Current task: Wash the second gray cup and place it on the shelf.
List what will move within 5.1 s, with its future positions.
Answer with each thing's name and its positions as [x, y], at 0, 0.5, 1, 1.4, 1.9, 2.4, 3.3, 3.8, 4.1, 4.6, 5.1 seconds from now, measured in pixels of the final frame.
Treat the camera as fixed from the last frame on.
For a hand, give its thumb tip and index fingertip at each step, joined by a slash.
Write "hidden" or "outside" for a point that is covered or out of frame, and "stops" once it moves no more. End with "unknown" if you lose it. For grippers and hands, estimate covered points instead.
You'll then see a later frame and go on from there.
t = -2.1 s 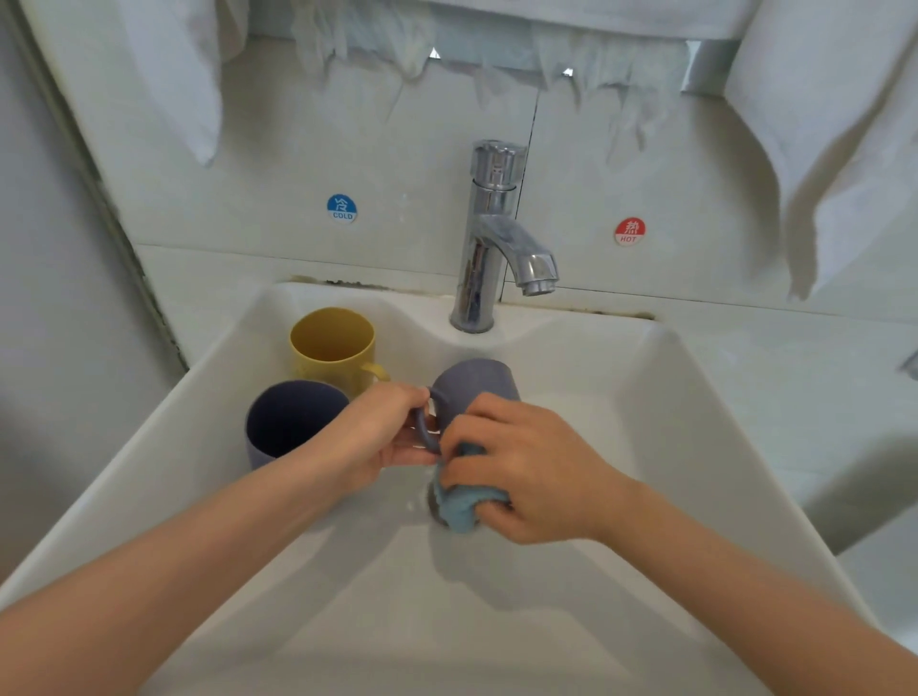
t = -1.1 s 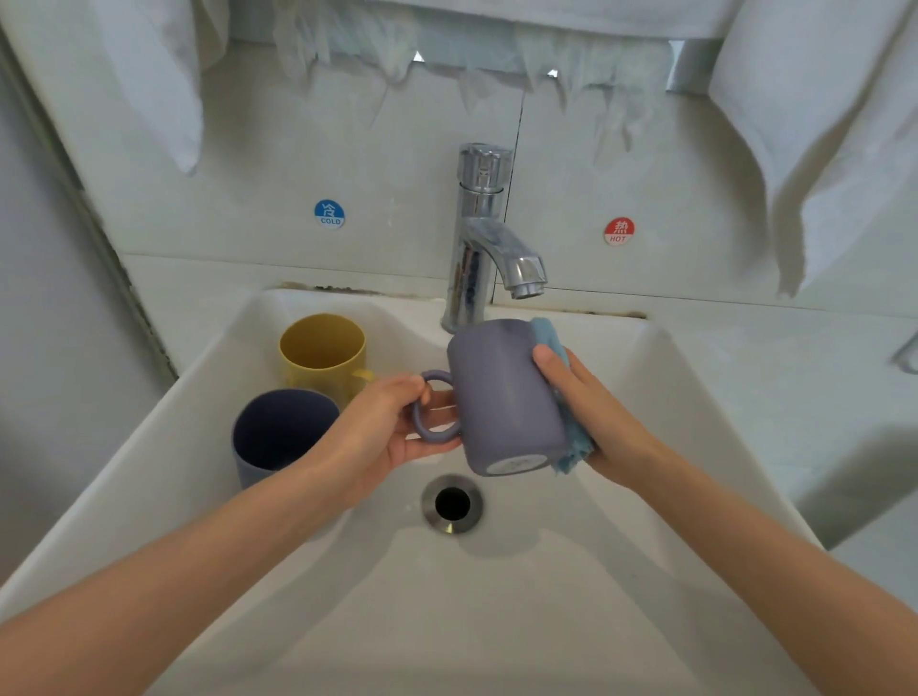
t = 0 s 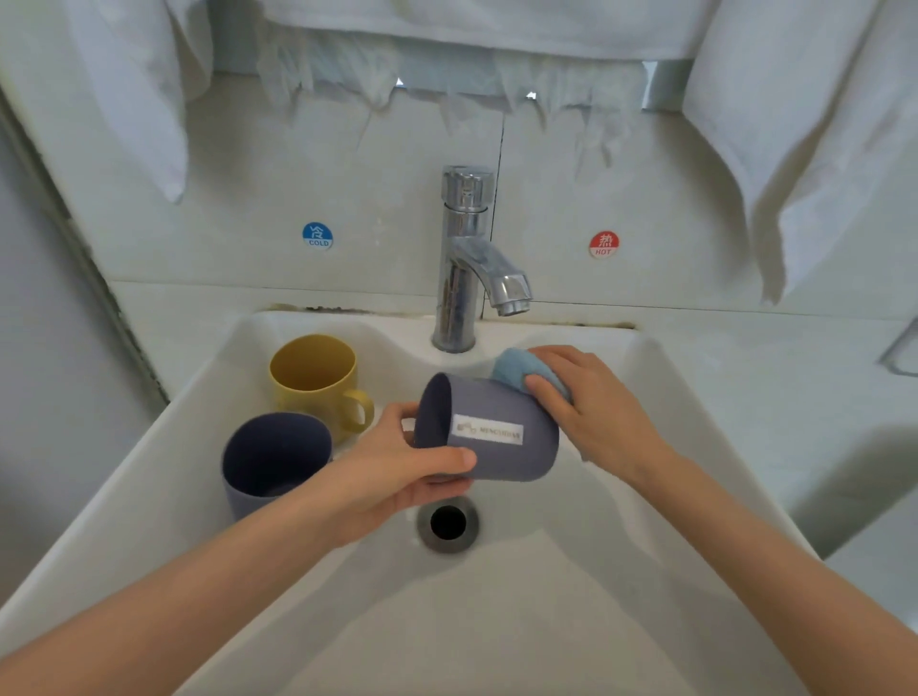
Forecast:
gray-purple mug: [488, 428] [462, 419] [460, 413] [472, 404] [483, 393] [471, 406] [456, 417] [470, 422] [484, 444] [483, 461] [505, 470]
blue cloth: [525, 372] [445, 412] [494, 386] [556, 422] [561, 414] [434, 418] [498, 386] [535, 384] [566, 384] [500, 417] [514, 414]
left hand: [476, 467]/[446, 410] [486, 484]/[437, 400] [475, 465]/[421, 382] [474, 459]/[417, 366] [500, 454]/[423, 344] [481, 464]/[439, 371] [477, 465]/[433, 372] [478, 470]/[443, 373] [473, 492]/[479, 382] [471, 508]/[482, 397] [490, 521]/[451, 361]
right hand: [524, 369]/[512, 352] [446, 426]/[412, 382] [486, 392]/[472, 345] [532, 360]/[515, 385] [517, 366]/[506, 360] [433, 434]/[416, 368] [503, 395]/[480, 357] [539, 383]/[510, 365] [564, 335]/[545, 325] [493, 440]/[467, 363] [501, 427]/[480, 397]

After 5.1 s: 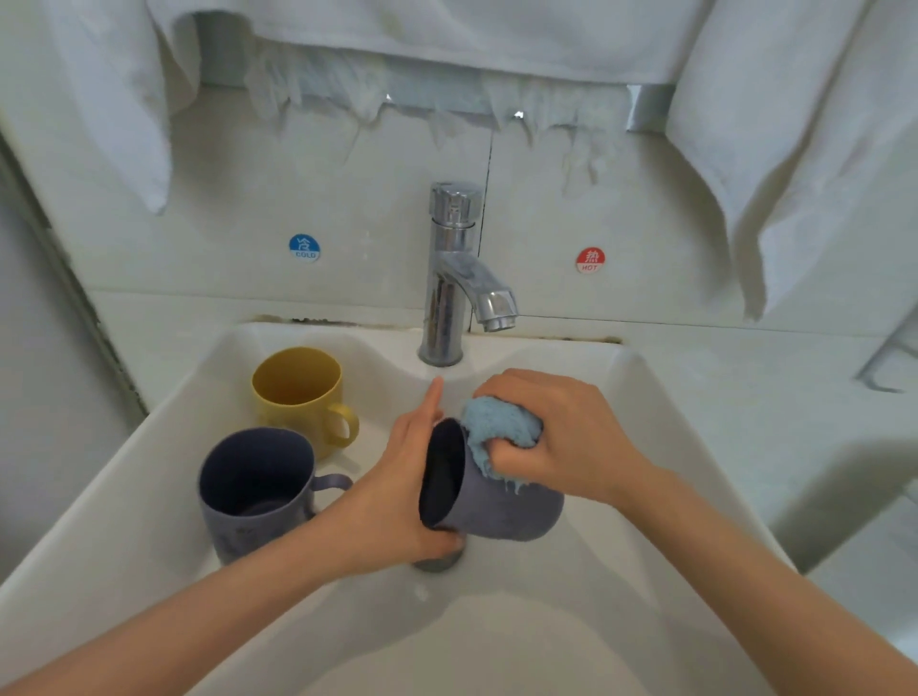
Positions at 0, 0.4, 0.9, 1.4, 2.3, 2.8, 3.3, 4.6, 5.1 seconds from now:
gray-purple mug: [491, 488] [483, 471] [456, 446] [465, 440] [480, 437] [468, 418] [449, 444] [466, 440] [573, 463]
blue cloth: [499, 432] [500, 409] [472, 410] [541, 361] [525, 377] [534, 371] [457, 433] [540, 398] [688, 420]
left hand: [475, 539]/[437, 376] [492, 503]/[463, 416] [482, 495]/[442, 401] [482, 498]/[434, 388] [467, 501]/[463, 374] [481, 474]/[401, 359] [485, 500]/[444, 395] [468, 488]/[444, 390] [579, 491]/[556, 406]
right hand: [486, 445]/[466, 413] [488, 399]/[492, 398] [453, 422]/[466, 390] [537, 352]/[526, 345] [511, 381]/[494, 368] [527, 386]/[510, 349] [444, 438]/[425, 371] [545, 371]/[530, 349] [680, 386]/[678, 361]

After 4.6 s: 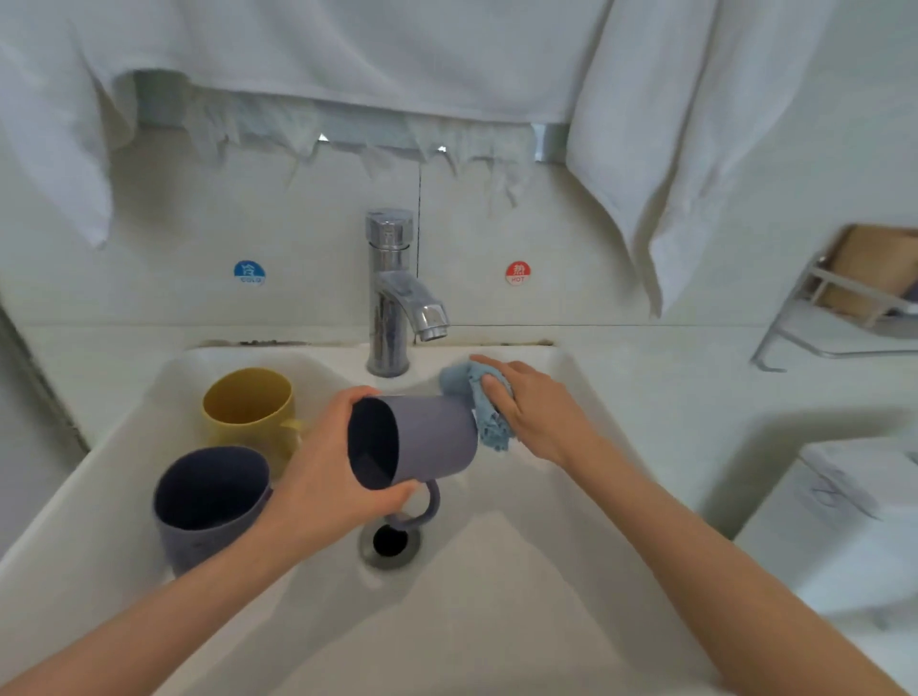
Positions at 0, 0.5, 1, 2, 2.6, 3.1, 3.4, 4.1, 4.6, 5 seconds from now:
gray-purple mug: [412, 439] [516, 462] [539, 437] [573, 398] [651, 252] [863, 200] outside outside outside outside
blue cloth: [480, 397] [606, 405] [594, 406] hidden hidden [595, 417] stops
left hand: [417, 483]/[389, 395] [515, 475]/[491, 403] [547, 414]/[487, 344] [576, 382]/[525, 331] [585, 314]/[561, 260] [828, 317]/[756, 244] outside outside outside outside
right hand: [483, 373]/[470, 354] [599, 378]/[597, 356] [621, 385]/[594, 378] [579, 374]/[560, 342] [656, 295]/[622, 301] [852, 311]/[811, 264] outside outside outside outside

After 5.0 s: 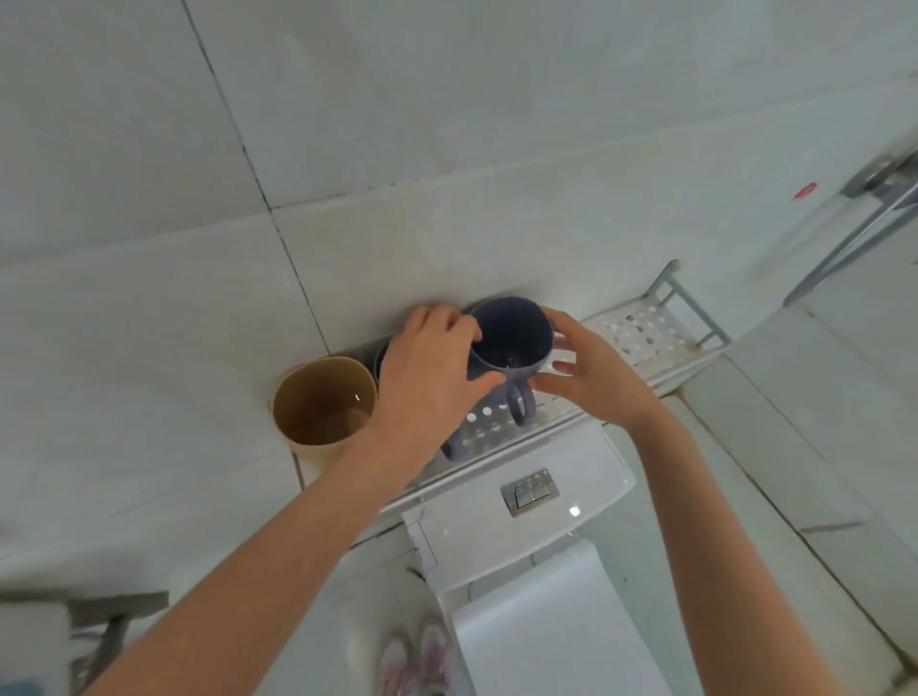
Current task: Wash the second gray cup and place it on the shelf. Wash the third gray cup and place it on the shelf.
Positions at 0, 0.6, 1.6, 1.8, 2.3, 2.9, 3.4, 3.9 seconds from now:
gray-purple mug: [508, 342] [505, 353] outside outside hidden hidden hidden hidden
left hand: [504, 363]/[482, 318] [496, 379]/[474, 337] outside outside outside unknown
right hand: [525, 377]/[520, 311] [519, 379]/[533, 306] outside outside outside outside outside outside

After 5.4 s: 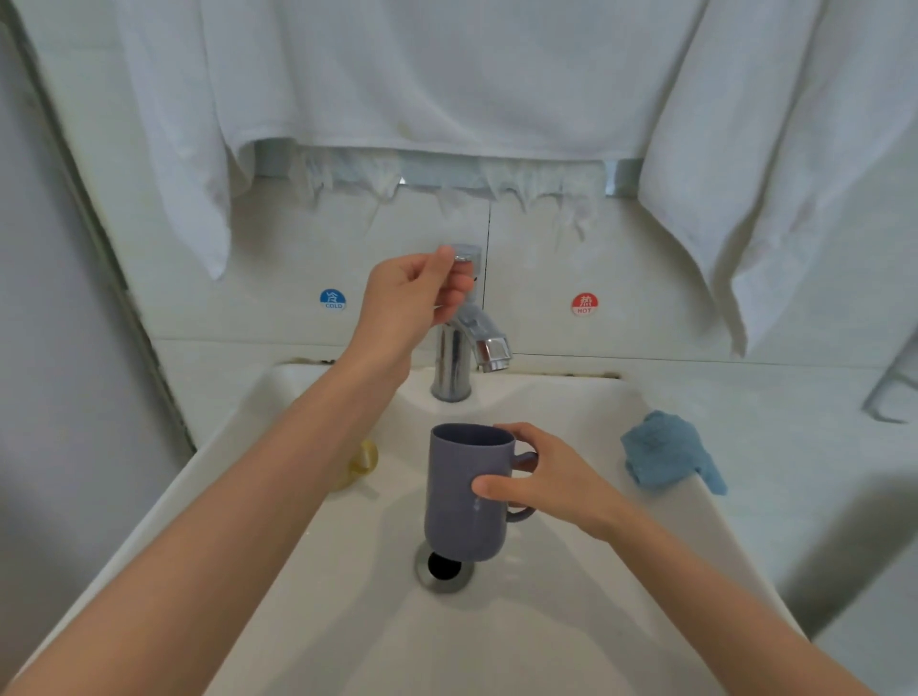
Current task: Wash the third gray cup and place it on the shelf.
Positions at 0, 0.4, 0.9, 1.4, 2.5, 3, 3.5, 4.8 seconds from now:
gray-purple mug: [469, 491] [467, 504] [473, 526] [474, 488] [482, 484] [485, 481] [477, 485] [474, 478]
left hand: [447, 245]/[472, 266] [450, 225]/[475, 247] [489, 457]/[479, 485] [466, 507]/[488, 484] [483, 515]/[494, 497] [476, 513]/[490, 491] [468, 460]/[487, 452] [472, 492]/[492, 462]
right hand: [469, 484]/[485, 429] [465, 491]/[481, 441] [458, 545]/[467, 456] [480, 486]/[487, 443] [466, 465]/[475, 442] [509, 435]/[488, 435] [504, 433]/[476, 432] [494, 480]/[499, 432]

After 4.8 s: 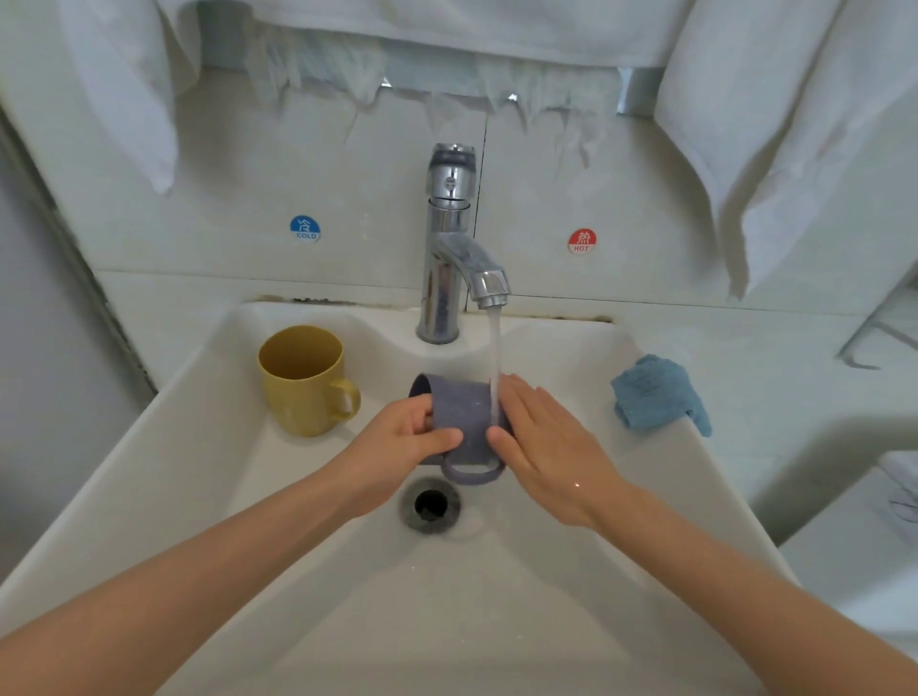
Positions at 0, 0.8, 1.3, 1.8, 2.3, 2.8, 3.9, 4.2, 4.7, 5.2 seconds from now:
gray-purple mug: [462, 420] [485, 429] [472, 414] [473, 429] [476, 442] [474, 434] [471, 424] [462, 428] stops
left hand: [463, 434]/[483, 404] [481, 454]/[507, 432] [466, 428]/[485, 408] [470, 451]/[491, 444] [465, 463]/[484, 464] [464, 451]/[483, 448] [468, 429]/[494, 418] [460, 431]/[484, 421] [465, 441]/[477, 454] [486, 444]/[474, 459]
right hand: [487, 422]/[490, 373] [483, 472]/[487, 384] [492, 454]/[515, 348] [483, 470]/[479, 379] [459, 485]/[445, 389] [457, 475]/[445, 375] [450, 482]/[434, 388] [491, 461]/[494, 368] [454, 485]/[447, 385] [455, 469]/[450, 376]

